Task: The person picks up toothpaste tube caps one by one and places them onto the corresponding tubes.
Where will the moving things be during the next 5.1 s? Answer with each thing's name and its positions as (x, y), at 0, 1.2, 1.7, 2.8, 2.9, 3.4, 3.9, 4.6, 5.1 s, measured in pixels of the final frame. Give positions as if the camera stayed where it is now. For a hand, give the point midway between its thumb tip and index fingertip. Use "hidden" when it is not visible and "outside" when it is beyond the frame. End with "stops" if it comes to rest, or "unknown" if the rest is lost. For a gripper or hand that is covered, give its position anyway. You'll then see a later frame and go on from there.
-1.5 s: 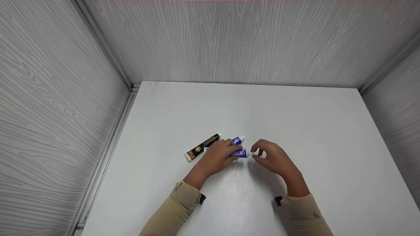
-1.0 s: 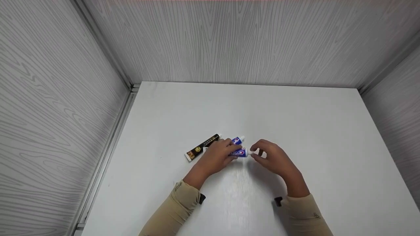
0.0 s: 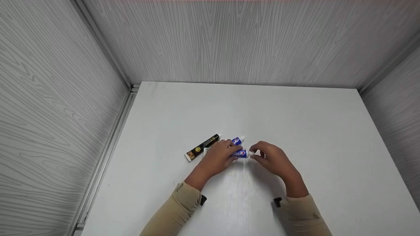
blue and green toothpaste tube: (234, 154) (234, 158) (234, 159) (232, 162) (230, 162) (227, 168) stops
black toothpaste tube: (202, 147) (202, 147) (202, 147) (202, 147) (202, 147) (203, 146) (204, 146) (206, 145) (212, 142)
left hand: (237, 150) (237, 154) (237, 156) (236, 158) (235, 156) (220, 144) (209, 137) (210, 139) (215, 137)
right hand: (247, 151) (252, 151) (257, 153) (269, 153) (270, 154) (270, 157) (269, 159) (268, 157) (265, 152)

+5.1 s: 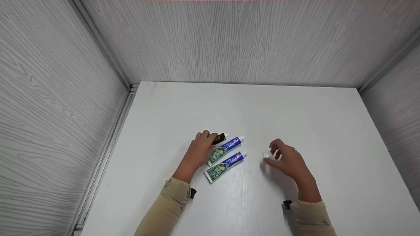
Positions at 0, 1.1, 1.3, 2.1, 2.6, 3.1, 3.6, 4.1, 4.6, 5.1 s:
black toothpaste tube: (211, 142) (234, 152) stops
wide white toothpaste cap: (267, 155) (256, 152) (254, 152) stops
left hand: (214, 137) (234, 150) stops
right hand: (264, 152) (252, 151) (250, 151) (248, 149) (252, 150) (251, 152) (251, 149) (251, 152) (250, 152) (252, 146)

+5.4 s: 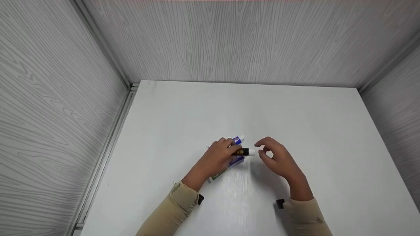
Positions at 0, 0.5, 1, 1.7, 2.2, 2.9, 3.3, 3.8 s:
black toothpaste tube: (234, 152) (234, 152) (234, 152) (234, 152) (235, 151) (234, 152) (234, 152) (223, 145)
wide white toothpaste cap: (253, 151) (252, 152) (252, 152) (253, 152) (252, 151) (252, 151) (251, 152) (239, 141)
left hand: (236, 149) (235, 150) (236, 150) (236, 149) (236, 148) (235, 148) (234, 148) (224, 140)

